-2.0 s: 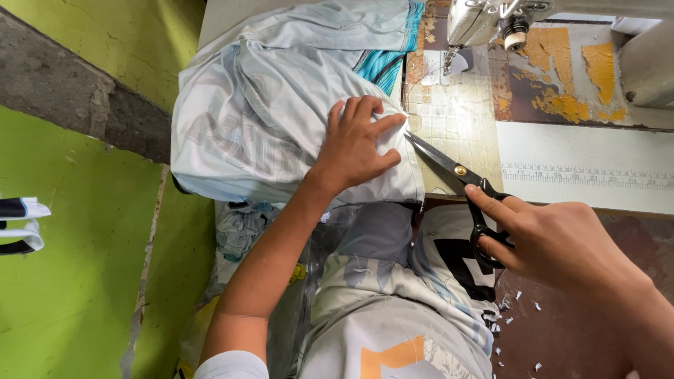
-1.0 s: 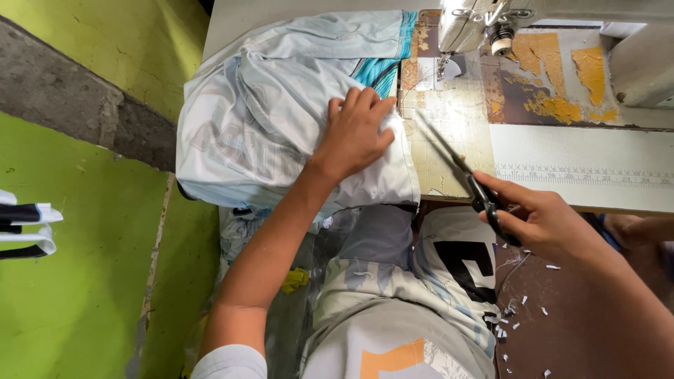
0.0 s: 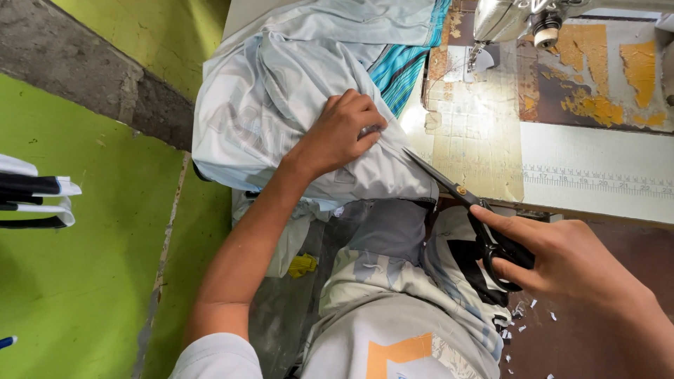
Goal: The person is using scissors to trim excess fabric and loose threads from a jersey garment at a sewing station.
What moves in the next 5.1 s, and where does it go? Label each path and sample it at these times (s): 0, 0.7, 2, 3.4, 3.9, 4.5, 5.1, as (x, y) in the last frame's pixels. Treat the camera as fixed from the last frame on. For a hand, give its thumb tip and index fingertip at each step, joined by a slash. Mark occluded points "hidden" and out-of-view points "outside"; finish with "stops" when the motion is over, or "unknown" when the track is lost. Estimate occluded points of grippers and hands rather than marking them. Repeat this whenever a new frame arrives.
black tailor's scissors: (471, 199) (461, 187) (618, 104) (631, 112) stops
white and teal jersey: (311, 107) (312, 105) (324, 140) (234, 0) (342, 97) (352, 74) (354, 77)
left hand: (380, 135)/(384, 130) (392, 115)/(380, 117) (436, 129)/(439, 98) (119, 79)/(135, 75) (294, 27)/(289, 8) (411, 93)/(414, 93) (455, 140)/(451, 146)
right hand: (495, 262)/(473, 210) (484, 248)/(465, 196) (614, 145)/(622, 121) unknown

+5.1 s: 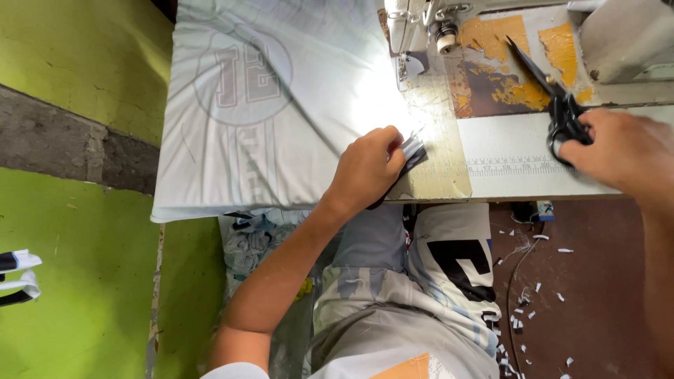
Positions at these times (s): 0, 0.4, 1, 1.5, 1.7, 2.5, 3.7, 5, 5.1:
black tailor's scissors: (559, 98) (483, 216) (451, 216) (451, 217) (493, 189) (571, 96) stops
white and teal jersey: (286, 111) (282, 118) (276, 121) (275, 120) (274, 120) (276, 123) (279, 132) (274, 120) (271, 115)
left hand: (394, 152)/(392, 158) (392, 147)/(387, 158) (393, 147)/(389, 160) (392, 147)/(390, 161) (392, 147)/(390, 159) (384, 154)/(389, 152) (401, 193)/(400, 195) (384, 182)/(393, 169) (374, 154)/(397, 144)
right hand: (562, 146)/(579, 126) (512, 260)/(509, 264) (463, 258)/(477, 259) (463, 257)/(476, 258) (502, 223)/(498, 220) (471, 165)/(455, 160) (429, 197)/(422, 183) (406, 188)/(403, 194) (406, 189)/(403, 195)

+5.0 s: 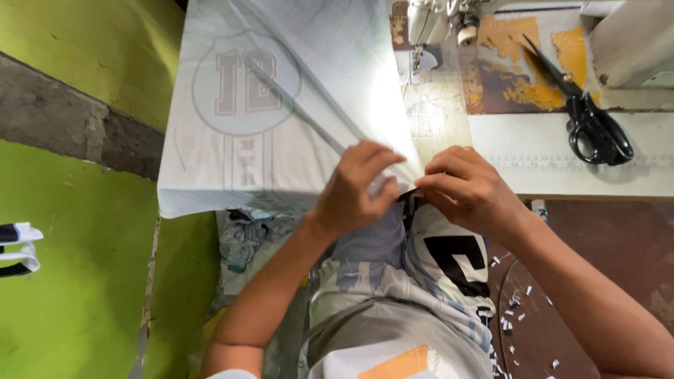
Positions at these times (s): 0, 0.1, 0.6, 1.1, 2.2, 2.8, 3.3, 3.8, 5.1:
white and teal jersey: (290, 105) (288, 100) (292, 83) (297, 84) (297, 76) (298, 76) (291, 79) (286, 73) (292, 87)
left hand: (396, 174)/(406, 162) (387, 146)/(412, 136) (392, 89)/(389, 84) (404, 77)/(399, 72) (409, 39)/(408, 43) (409, 37)/(413, 39) (410, 21)/(412, 14) (416, 4)/outside (403, 120)/(415, 118)
right hand: (418, 182)/(415, 186) (418, 182)/(416, 188) (430, 183)/(426, 188) (433, 170)/(429, 175) (423, 142)/(421, 141) (423, 143)/(423, 143) (421, 128)/(418, 125) (414, 101)/(417, 100) (446, 116)/(428, 114)

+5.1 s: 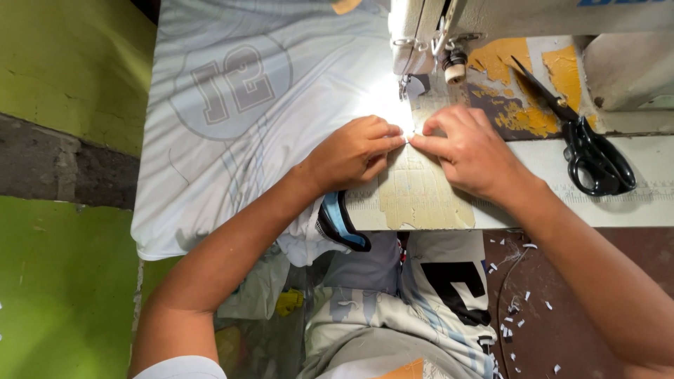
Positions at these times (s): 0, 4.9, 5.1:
white and teal jersey: (269, 121) (259, 121) (247, 128)
left hand: (390, 152)/(402, 149) (355, 100)/(363, 79) (344, 128)/(348, 113)
right hand: (434, 145)/(415, 143) (599, 175)/(605, 134) (572, 175)/(595, 122)

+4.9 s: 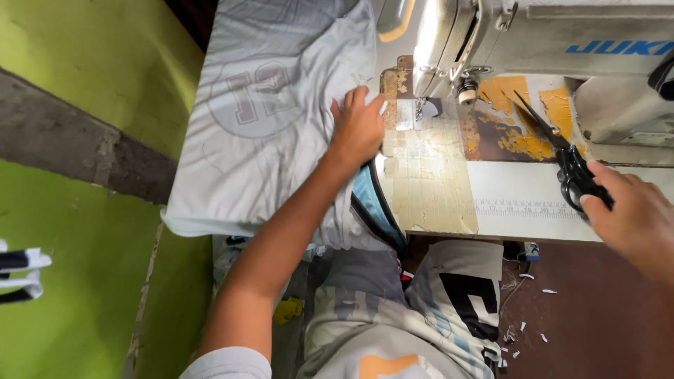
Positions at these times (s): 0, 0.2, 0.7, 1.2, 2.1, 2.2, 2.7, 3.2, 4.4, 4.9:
black tailor's scissors: (566, 153) (568, 151) (423, 208) (402, 188) (458, 212) (468, 220) (455, 233) (451, 205) (451, 195) (447, 193)
white and teal jersey: (286, 126) (276, 131) (272, 135) (269, 134) (285, 142) (286, 149) stops
left hand: (375, 115)/(383, 98) (364, 138)/(367, 125) (358, 139)/(363, 133) (360, 138)/(364, 129) (395, 234)/(414, 201) (394, 209)/(395, 177) (389, 171)/(390, 153) (390, 180)/(390, 152) stops
right hand: (591, 195)/(596, 161) (567, 193)/(587, 149) (450, 217)/(427, 194) (412, 193)/(402, 174) (481, 248)/(468, 204) (496, 261)/(482, 215) (477, 284)/(464, 234) (470, 263)/(459, 215) (473, 250)/(459, 205) (472, 246)/(457, 204)

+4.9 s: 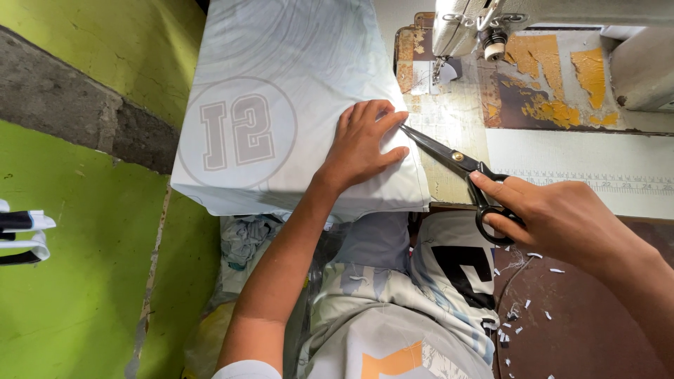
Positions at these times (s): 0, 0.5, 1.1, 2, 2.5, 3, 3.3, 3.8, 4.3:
black tailor's scissors: (468, 163) (471, 167) (488, 185) (460, 218) (466, 201) (455, 183) (454, 185) (452, 178) (472, 180)
left hand: (405, 150)/(405, 120) (405, 150)/(405, 119) (396, 117)/(420, 95) (377, 125)/(385, 126) (391, 137)/(390, 134) (396, 109)/(378, 120) (381, 130)/(383, 134) (388, 122)/(384, 129) (342, 75)/(356, 59)
right hand: (491, 219)/(477, 175) (495, 224)/(481, 179) (520, 226)/(497, 185) (496, 261)/(471, 223) (497, 259)/(476, 215) (480, 240)/(465, 198) (477, 242)/(463, 200) (475, 234)/(461, 193) (499, 241)/(486, 196)

